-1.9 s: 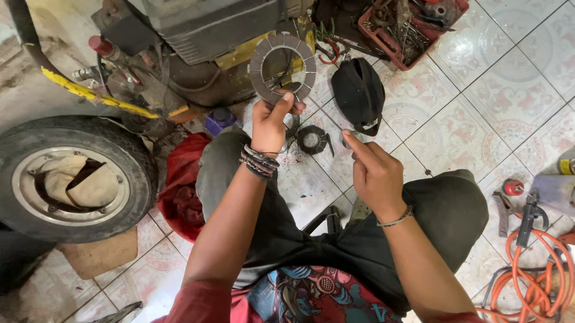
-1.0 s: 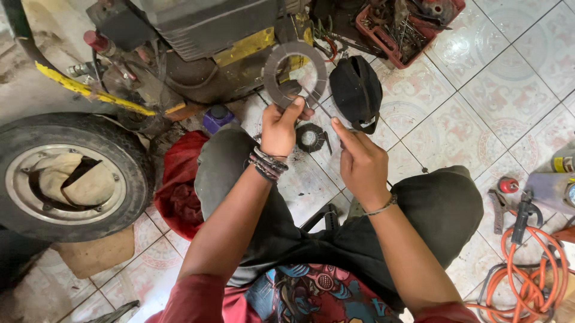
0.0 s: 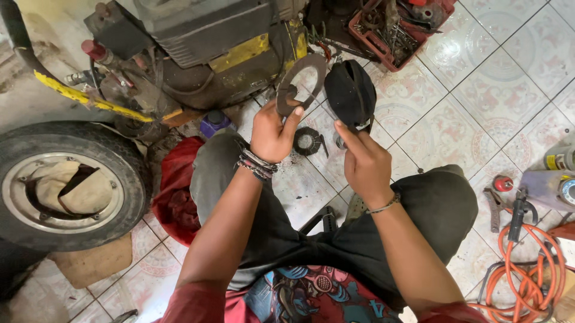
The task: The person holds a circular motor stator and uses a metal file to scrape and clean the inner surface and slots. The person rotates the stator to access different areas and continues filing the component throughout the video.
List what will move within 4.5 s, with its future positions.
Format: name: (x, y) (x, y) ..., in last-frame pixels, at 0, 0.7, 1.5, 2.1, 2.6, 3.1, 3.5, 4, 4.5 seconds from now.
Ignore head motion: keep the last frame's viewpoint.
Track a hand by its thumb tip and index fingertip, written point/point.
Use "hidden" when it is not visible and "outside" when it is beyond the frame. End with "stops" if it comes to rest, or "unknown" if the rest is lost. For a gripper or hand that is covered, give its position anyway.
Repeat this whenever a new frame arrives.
grooved ring-shaped clutch plate: (301, 84) (292, 79) (301, 83) (297, 81) (309, 89) (275, 66) (326, 97) (355, 103) (352, 98)
thin metal hacksaw blade: (332, 118) (316, 119) (343, 104) (327, 116) (325, 109) (356, 101) (376, 100) (392, 104) (390, 104)
left hand: (298, 108)/(302, 106) (298, 102)/(304, 105) (305, 106)/(310, 111) (303, 106)/(308, 109) (313, 112)/(317, 115) (280, 94)/(287, 95) (322, 121)/(325, 127) (316, 93)/(319, 97) (314, 107)/(319, 106)
right hand: (355, 142)/(338, 125) (342, 148)/(323, 127) (362, 137)/(348, 112) (351, 145)/(333, 124) (346, 141)/(329, 117) (365, 133)/(361, 107) (371, 121)/(386, 97) (381, 121)/(403, 98) (377, 118)/(403, 96)

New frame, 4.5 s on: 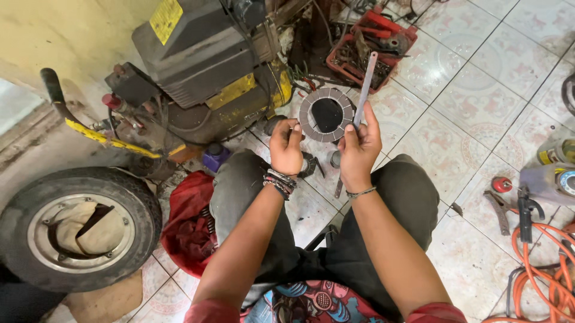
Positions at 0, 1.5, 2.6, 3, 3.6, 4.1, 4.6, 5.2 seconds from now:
grooved ring-shaped clutch plate: (326, 114) (291, 36) (284, 38) (281, 39) (266, 36) (312, 54) (334, 73) (316, 54)
thin metal hacksaw blade: (358, 115) (364, 55) (334, 76) (327, 79) (332, 81) (366, 64) (376, 67) (366, 62)
left hand: (296, 126)/(300, 125) (298, 57)/(308, 60) (289, 52)/(297, 76) (285, 54)/(296, 72) (274, 51)/(284, 70) (314, 71)/(316, 84) (331, 84)/(340, 94) (317, 74)/(327, 83)
right hand: (350, 128)/(368, 106) (361, 87)/(372, 51) (358, 99)/(345, 78) (355, 98)/(337, 78) (362, 101)/(344, 82) (361, 88)/(374, 60) (364, 90)/(386, 65) (363, 85)/(375, 56)

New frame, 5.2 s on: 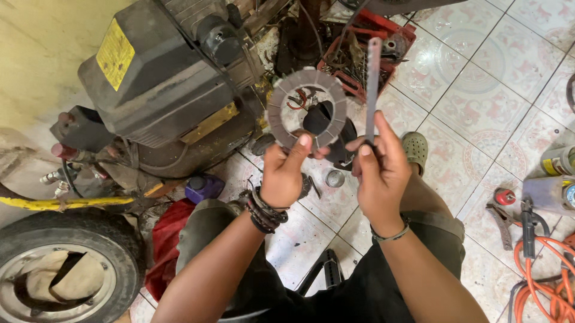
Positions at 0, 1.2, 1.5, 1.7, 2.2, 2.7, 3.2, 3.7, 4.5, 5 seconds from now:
grooved ring-shaped clutch plate: (306, 109) (271, 97) (266, 96) (269, 96) (272, 96) (271, 96) (274, 97) (285, 101) stops
thin metal hacksaw blade: (370, 118) (314, 141) stops
left hand: (308, 136)/(321, 143) (278, 126)/(295, 134) (271, 123)/(291, 133) (273, 123)/(291, 132) (279, 125)/(294, 133) (274, 123)/(295, 133) (277, 122)/(295, 131) (289, 128)/(304, 136) stops
right hand: (366, 147)/(381, 113) (341, 169)/(322, 148) (343, 169)/(323, 149) (340, 170)/(321, 149) (344, 169)/(324, 148) stops

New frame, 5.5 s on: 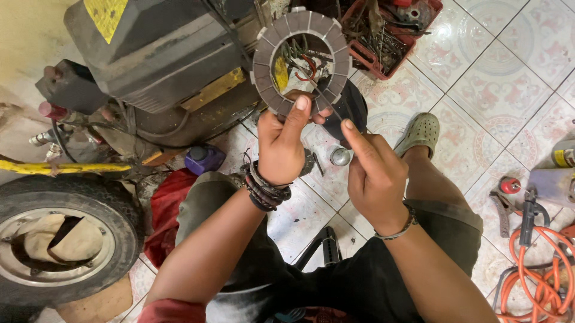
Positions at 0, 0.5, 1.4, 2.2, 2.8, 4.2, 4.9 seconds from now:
grooved ring-shaped clutch plate: (301, 63) (302, 65) (317, 72) (284, 57) (283, 57) (310, 70) (307, 68)
left hand: (304, 99)/(321, 109) (307, 101)/(322, 111) (318, 105)/(330, 114) (287, 91)/(305, 103) (290, 90)/(307, 100) (312, 102)/(325, 109) (310, 100)/(323, 107)

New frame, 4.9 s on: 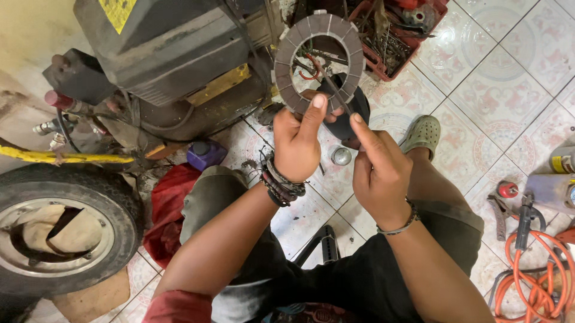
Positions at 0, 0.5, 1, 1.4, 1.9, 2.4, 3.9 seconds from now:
left hand: (320, 96)/(332, 104) (319, 94)/(334, 104) (317, 92)/(332, 102) (320, 95)/(335, 105) (320, 96)/(335, 106) (327, 101)/(339, 110) (328, 102)/(340, 113)

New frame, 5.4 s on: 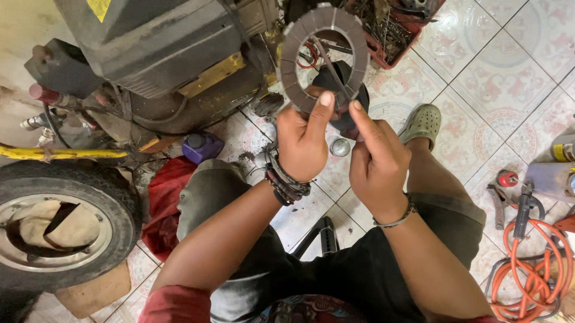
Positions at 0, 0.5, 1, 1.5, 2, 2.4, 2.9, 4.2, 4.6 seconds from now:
grooved ring-shaped clutch plate: (324, 61) (275, 32) (295, 34) (291, 42) (308, 42) (306, 43) (305, 39) (305, 45) (307, 43)
thin metal hacksaw blade: (346, 95) (337, 104) (369, 104) (353, 104) (352, 98) (346, 99) (347, 94) (345, 98) (365, 92)
left hand: (324, 93)/(340, 103) (281, 66)/(303, 72) (291, 77)/(297, 93) (283, 80)/(300, 88) (313, 72)/(331, 87) (312, 74)/(324, 87) (314, 66)/(326, 99) (312, 68)/(326, 94) (311, 75)/(326, 89)
right hand: (369, 132)/(354, 108) (368, 141)/(348, 117) (389, 139)/(384, 119) (385, 144)/(364, 118) (378, 143)/(361, 107) (369, 143)/(351, 110) (370, 141)/(358, 104) (364, 141)/(354, 106) (382, 134)/(374, 100)

